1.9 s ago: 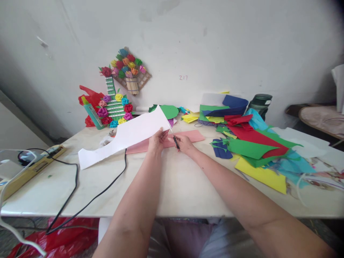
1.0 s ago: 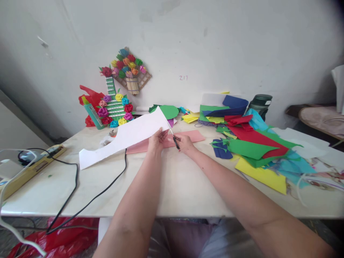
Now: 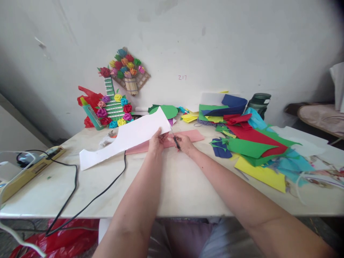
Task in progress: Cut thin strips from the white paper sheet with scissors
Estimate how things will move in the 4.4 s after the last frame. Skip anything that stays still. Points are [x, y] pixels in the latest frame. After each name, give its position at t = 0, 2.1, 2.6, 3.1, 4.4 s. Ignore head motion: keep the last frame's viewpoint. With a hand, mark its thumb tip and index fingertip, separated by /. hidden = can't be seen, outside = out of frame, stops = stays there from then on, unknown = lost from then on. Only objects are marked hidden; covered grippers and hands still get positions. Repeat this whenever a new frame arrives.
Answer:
right hand: [169, 139]/[174, 142] [168, 140]/[177, 126] stops

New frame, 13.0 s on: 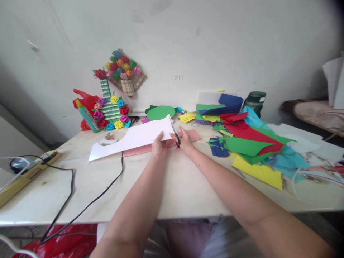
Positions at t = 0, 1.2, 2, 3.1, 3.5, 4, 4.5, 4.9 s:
white paper sheet: [141, 136] [131, 136] [152, 120] [167, 115] [161, 110] [143, 108] [150, 108] [150, 108]
black-handled scissors: [177, 137] [174, 139] [191, 130] [191, 131] [187, 130] [179, 135] stops
left hand: [164, 133]/[163, 130] [155, 130]/[153, 128] [168, 135]/[165, 129] [164, 133]/[164, 130] [162, 130]/[161, 129] [155, 129]/[154, 128] [159, 129]/[158, 129] [159, 130]/[159, 129]
right hand: [170, 133]/[180, 126] [170, 136]/[171, 131] [185, 126]/[187, 127] [185, 127]/[188, 127] [181, 127]/[184, 128] [175, 133]/[178, 137] stops

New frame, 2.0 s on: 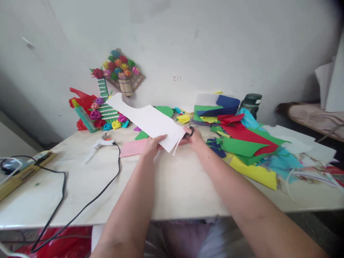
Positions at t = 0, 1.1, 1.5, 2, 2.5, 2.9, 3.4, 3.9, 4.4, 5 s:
white paper sheet: [149, 120] [165, 116] [159, 110] [141, 109] [148, 108] [148, 108] [148, 110] [147, 109] [148, 114] [152, 114]
black-handled scissors: [189, 131] [189, 132] [185, 131] [177, 136] stops
left hand: [166, 136]/[163, 129] [162, 133]/[162, 130] [159, 131]/[159, 130] [153, 129]/[152, 129] [157, 130]/[156, 129] [157, 130]/[156, 129] [156, 130]/[156, 129] [156, 130]/[155, 130] [155, 131]/[154, 130] [158, 132]/[158, 131]
right hand: [183, 127]/[185, 128] [182, 128]/[186, 128] [179, 128]/[182, 129] [173, 133]/[175, 138] [172, 134]/[175, 138] [171, 135]/[174, 138] [171, 135]/[175, 139] [170, 136]/[173, 138] [168, 137]/[171, 137] [172, 134]/[176, 140]

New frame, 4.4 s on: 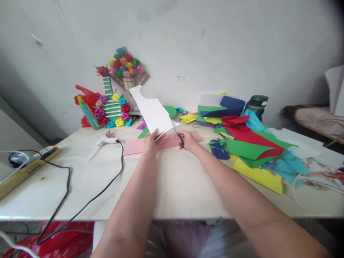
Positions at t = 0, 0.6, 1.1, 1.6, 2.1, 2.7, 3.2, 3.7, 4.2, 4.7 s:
white paper sheet: [152, 113] [156, 113] [155, 115] [156, 115] [159, 115] [160, 114] [157, 114] [173, 115] [184, 111] [179, 112]
black-handled scissors: [179, 136] [181, 136] [181, 136] [180, 138] [182, 136] [181, 135] [189, 131] [192, 130] [194, 129] [189, 130]
left hand: [158, 130]/[157, 129] [161, 131]/[161, 130] [160, 131]/[160, 130] [159, 131]/[159, 130] [163, 131]/[163, 131] [163, 131]/[163, 130] [162, 131]/[161, 130] [167, 133]/[168, 131] [163, 127]/[168, 130] [163, 130]/[162, 130]
right hand: [171, 137]/[174, 137] [175, 134]/[179, 139] [174, 135]/[176, 138] [175, 137]/[174, 138] [175, 134]/[179, 138] [178, 134]/[176, 134] [187, 130]/[186, 130] [187, 125]/[189, 126] [188, 127]/[192, 125] [182, 128]/[188, 126]

